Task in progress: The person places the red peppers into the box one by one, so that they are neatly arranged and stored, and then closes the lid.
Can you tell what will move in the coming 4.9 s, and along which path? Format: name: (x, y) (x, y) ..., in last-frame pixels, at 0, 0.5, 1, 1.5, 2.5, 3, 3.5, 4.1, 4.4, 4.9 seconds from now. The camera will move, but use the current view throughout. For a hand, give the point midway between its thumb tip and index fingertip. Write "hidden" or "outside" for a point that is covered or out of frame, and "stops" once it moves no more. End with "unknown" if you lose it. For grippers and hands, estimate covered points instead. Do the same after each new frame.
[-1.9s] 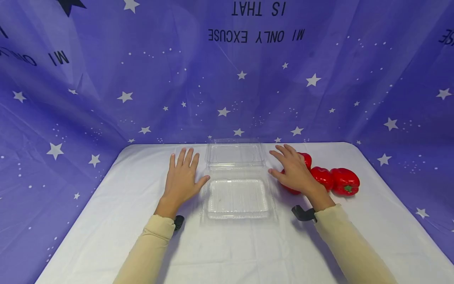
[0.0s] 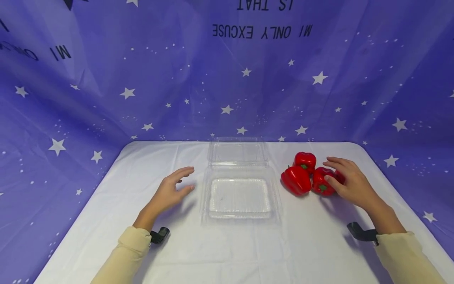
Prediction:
left hand: (192, 179) (204, 189) stops
right hand: (325, 173) (323, 176) (315, 176) (300, 177) (293, 180) (289, 185) (287, 187) (289, 186) (292, 186) (299, 186)

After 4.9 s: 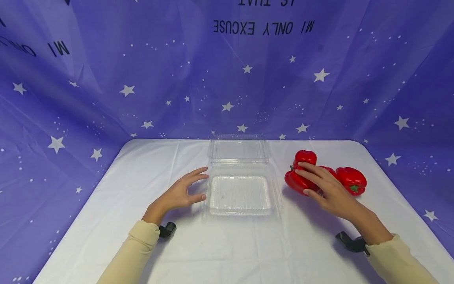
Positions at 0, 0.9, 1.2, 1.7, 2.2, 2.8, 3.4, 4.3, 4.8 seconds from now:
red bell pepper: (299, 181) (264, 180) (251, 183) (244, 186) (238, 182) (231, 183) (228, 179) stops
right hand: (300, 185) (263, 186) (249, 189) (241, 192) (234, 187) (226, 188) (224, 184) (223, 181) (223, 180)

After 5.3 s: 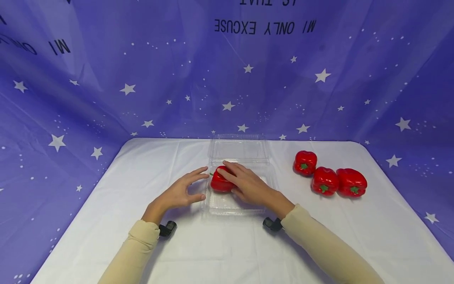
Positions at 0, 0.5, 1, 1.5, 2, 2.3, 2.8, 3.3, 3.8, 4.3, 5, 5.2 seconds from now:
red bell pepper: (352, 182) (352, 182) (352, 182) (352, 182) (352, 182) (352, 182) (353, 184) (352, 187) (353, 191) stops
right hand: (224, 181) (247, 184) (269, 189) (312, 187) (345, 184) (353, 185) (359, 190) (356, 187) (355, 189) (350, 188) stops

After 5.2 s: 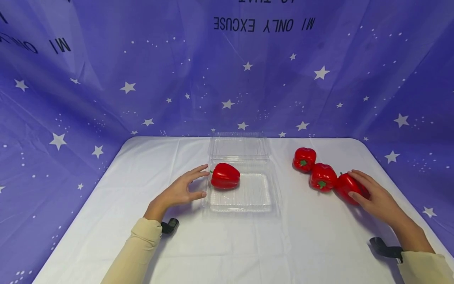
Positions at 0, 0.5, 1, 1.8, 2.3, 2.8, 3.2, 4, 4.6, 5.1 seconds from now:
red bell pepper: (351, 189) (350, 189) (357, 186) (357, 179) (336, 176) (308, 170) (285, 175) (272, 182) (256, 185) (245, 189)
right hand: (350, 184) (350, 184) (359, 181) (359, 179) (338, 178) (310, 177) (282, 180) (269, 186) (252, 189) (242, 192)

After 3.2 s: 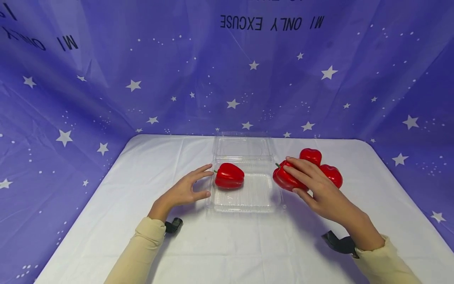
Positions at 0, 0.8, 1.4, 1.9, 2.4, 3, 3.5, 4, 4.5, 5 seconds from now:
red bell pepper: (291, 176) (277, 182) (261, 185) (250, 189) (238, 194) (234, 193) (234, 194) (232, 193) (230, 193) (228, 195)
right hand: (287, 181) (274, 187) (257, 189) (246, 192) (233, 199) (230, 198) (231, 198) (230, 198) (230, 198) (225, 201)

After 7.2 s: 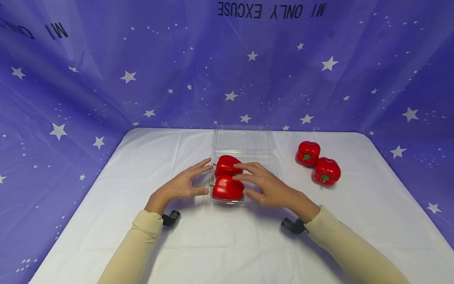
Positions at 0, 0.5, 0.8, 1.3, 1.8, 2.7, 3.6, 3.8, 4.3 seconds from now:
red bell pepper: (326, 171) (326, 171) (326, 171) (326, 171) (326, 171) (322, 173) (314, 174) (314, 176) (315, 180)
right hand: (237, 188) (253, 178) (273, 171) (324, 158) (333, 162) (332, 172) (317, 176) (315, 176) (312, 179)

